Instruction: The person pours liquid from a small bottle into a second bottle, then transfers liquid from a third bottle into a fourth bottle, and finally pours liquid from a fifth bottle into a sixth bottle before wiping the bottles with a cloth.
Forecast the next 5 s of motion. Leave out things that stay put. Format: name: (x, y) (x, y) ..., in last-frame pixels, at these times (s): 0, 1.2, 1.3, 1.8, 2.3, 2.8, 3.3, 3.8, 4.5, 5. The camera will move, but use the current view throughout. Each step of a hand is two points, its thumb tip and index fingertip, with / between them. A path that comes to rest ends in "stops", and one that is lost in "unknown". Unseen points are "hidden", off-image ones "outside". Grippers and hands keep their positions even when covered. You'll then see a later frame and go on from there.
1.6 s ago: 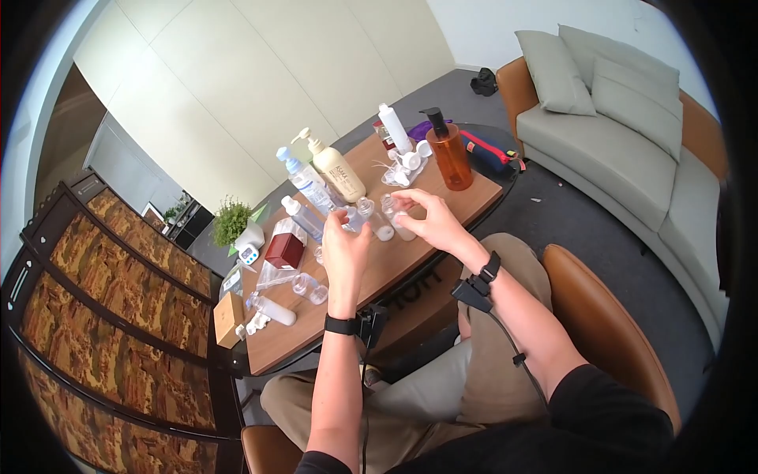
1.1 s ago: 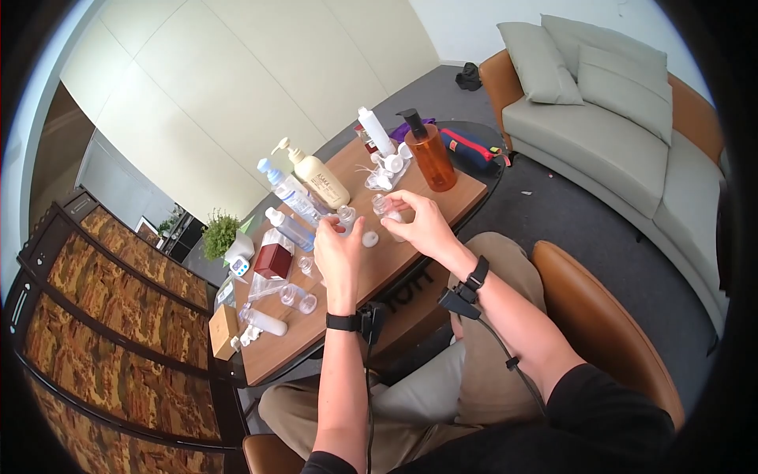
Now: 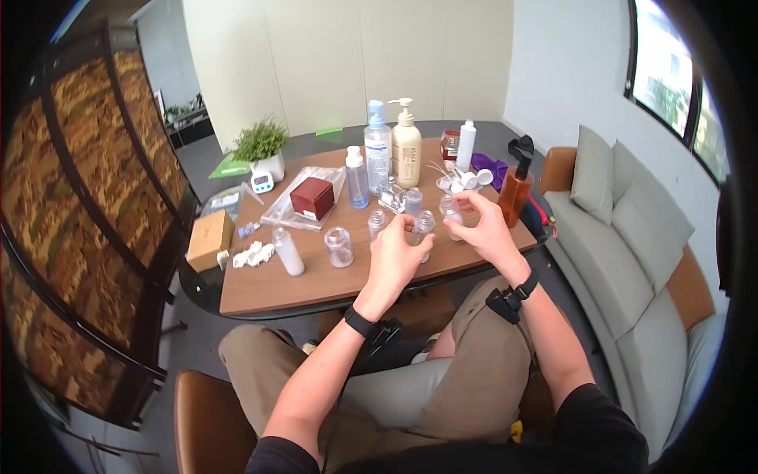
small clear bottle: (451, 217) (453, 209) (454, 210) (450, 208) (450, 208) (444, 205) (441, 203) stops
right hand: (448, 222)/(453, 202) (451, 222)/(447, 199) (452, 221)/(446, 198) (453, 218)/(446, 196) (454, 217)/(445, 196) (454, 216)/(442, 193) (456, 213)/(438, 191) stops

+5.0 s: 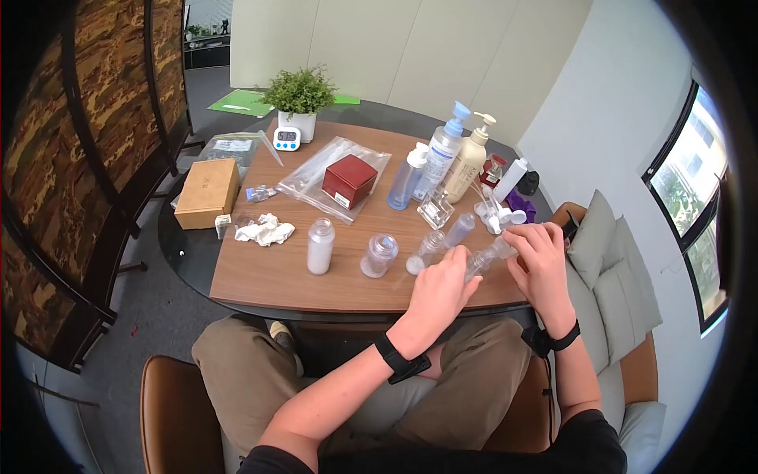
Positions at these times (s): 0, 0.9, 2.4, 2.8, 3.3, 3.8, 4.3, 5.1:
right hand: (514, 259)/(509, 238) (514, 258)/(507, 237) (513, 255)/(502, 238) (513, 256)/(502, 238) (514, 255)/(501, 238) (514, 255)/(502, 238) (513, 255)/(506, 237) (495, 247)/(502, 231)

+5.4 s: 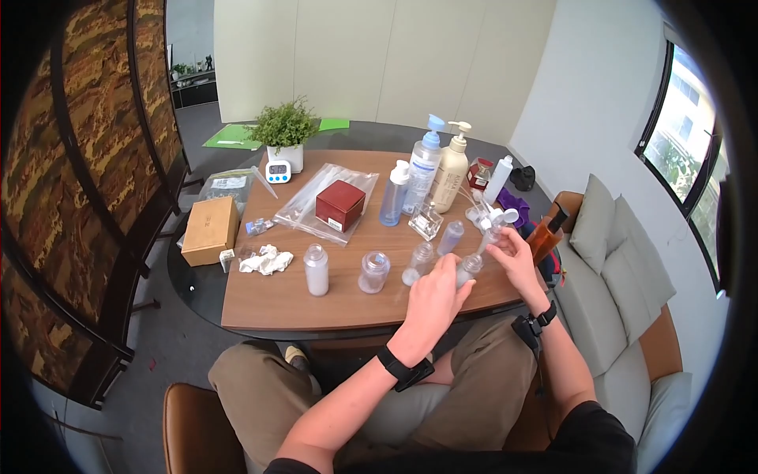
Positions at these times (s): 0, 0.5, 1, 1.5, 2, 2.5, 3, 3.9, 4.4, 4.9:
long crumpled white tissue: (257, 264) (257, 264) (257, 264) (258, 262) (259, 260) (260, 261) (256, 293) (246, 297) stops
small crumpled white tissue: (277, 258) (277, 258) (277, 258) (277, 258) (277, 258) (277, 258) (277, 258) (252, 248) (245, 262) (240, 279)
left hand: (469, 284)/(455, 265) (469, 284)/(455, 266) (471, 283)/(455, 261) (306, 235)/(299, 232) (247, 267)/(239, 258) (246, 272)/(239, 268) (214, 281)/(211, 276) (241, 247)/(236, 243) (225, 258)/(224, 257) (218, 274)/(217, 273)
right hand: (486, 248)/(490, 229) (507, 276)/(512, 286) (512, 300)/(517, 294) (512, 310)/(512, 298) (471, 348)/(470, 330) (338, 357)/(335, 333) (263, 295)/(259, 276) (288, 328)/(285, 312) (251, 288)/(262, 275) (261, 292)/(260, 290)

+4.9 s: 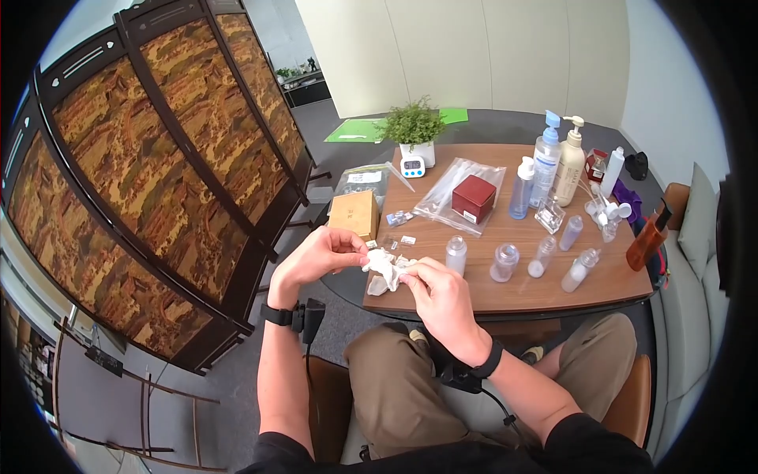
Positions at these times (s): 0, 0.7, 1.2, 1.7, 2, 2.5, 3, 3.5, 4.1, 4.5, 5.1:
bottle of white liquid: (456, 256) (456, 256) (456, 256) (456, 256) (456, 256) (456, 256) (456, 256) (455, 258) (442, 237) stops
small crumpled white tissue: (386, 265) (390, 250) stops
left hand: (368, 261)/(365, 260) (388, 213)/(380, 213) (479, 193)/(470, 189) (510, 202)/(493, 209) (519, 199)/(495, 219) (486, 207)/(457, 228) (451, 255)/(442, 218) (450, 260)/(449, 216) (438, 237)/(429, 198) (441, 238)/(433, 199) (483, 250)/(480, 220)
right hand: (407, 276)/(406, 275) (385, 371)/(385, 332) (496, 379)/(489, 360) (620, 239)/(617, 226) (613, 256)/(608, 241) (596, 286)/(593, 257) (587, 286)/(584, 256) (584, 281)/(582, 258) (584, 273)/(578, 248) (580, 270)/(578, 246) (579, 266)/(577, 244)

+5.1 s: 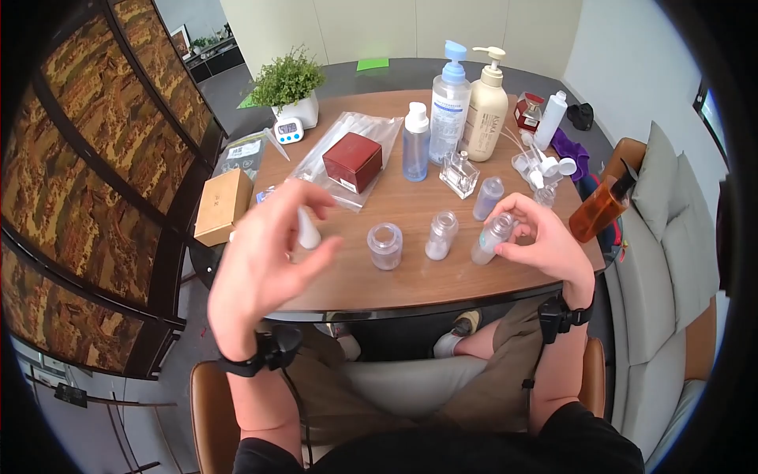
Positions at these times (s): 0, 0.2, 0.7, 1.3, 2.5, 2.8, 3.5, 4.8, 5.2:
clear bottle with teal mark: (493, 238) (490, 235) (467, 251) (451, 234) (476, 221) (474, 223) (460, 227) (467, 220) (468, 218)
wide-mouth clear jar: (385, 246) (385, 246) (386, 245) (386, 245) (423, 253) stops
small clear bottle with white residue: (441, 236) (441, 236) (441, 236) (429, 215) (430, 206) stops
left hand: (331, 247)/(323, 206) (366, 257)/(358, 211) (377, 263)/(370, 224) (381, 262)/(369, 226) (418, 271)/(408, 232) stops
right hand: (496, 250)/(493, 219) (493, 246)/(492, 216) (474, 263)/(470, 232) (455, 245)/(451, 214) (474, 239)/(473, 203) (469, 241)/(463, 207) (463, 242)/(445, 218) (466, 237)/(441, 217) (466, 236)/(441, 218)

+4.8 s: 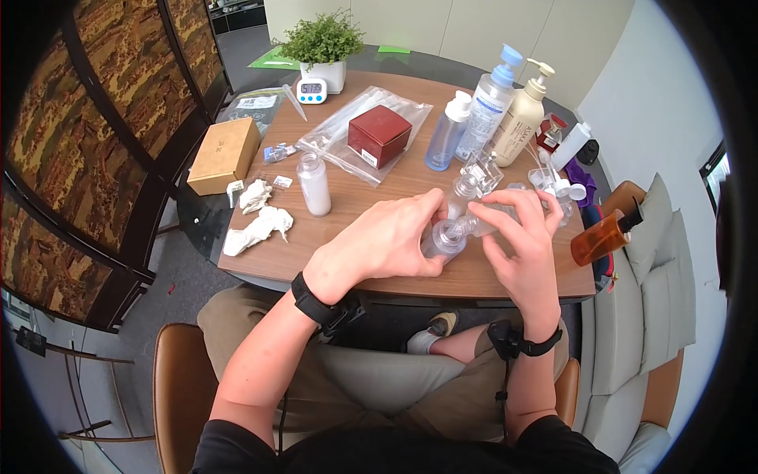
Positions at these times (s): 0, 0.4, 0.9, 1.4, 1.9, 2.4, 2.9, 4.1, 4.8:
clear bottle with teal mark: (495, 218) (496, 216) (499, 205) (495, 202) (494, 202) (493, 201) (494, 202) (482, 219) (505, 222)
right hand: (491, 234)/(475, 209) (491, 233)/(475, 210) (487, 230)/(469, 212) (478, 235)/(461, 218) (477, 234)/(458, 218) (476, 234)/(459, 218) (478, 234)/(459, 218) (487, 236)/(476, 207) (509, 230)/(520, 200)

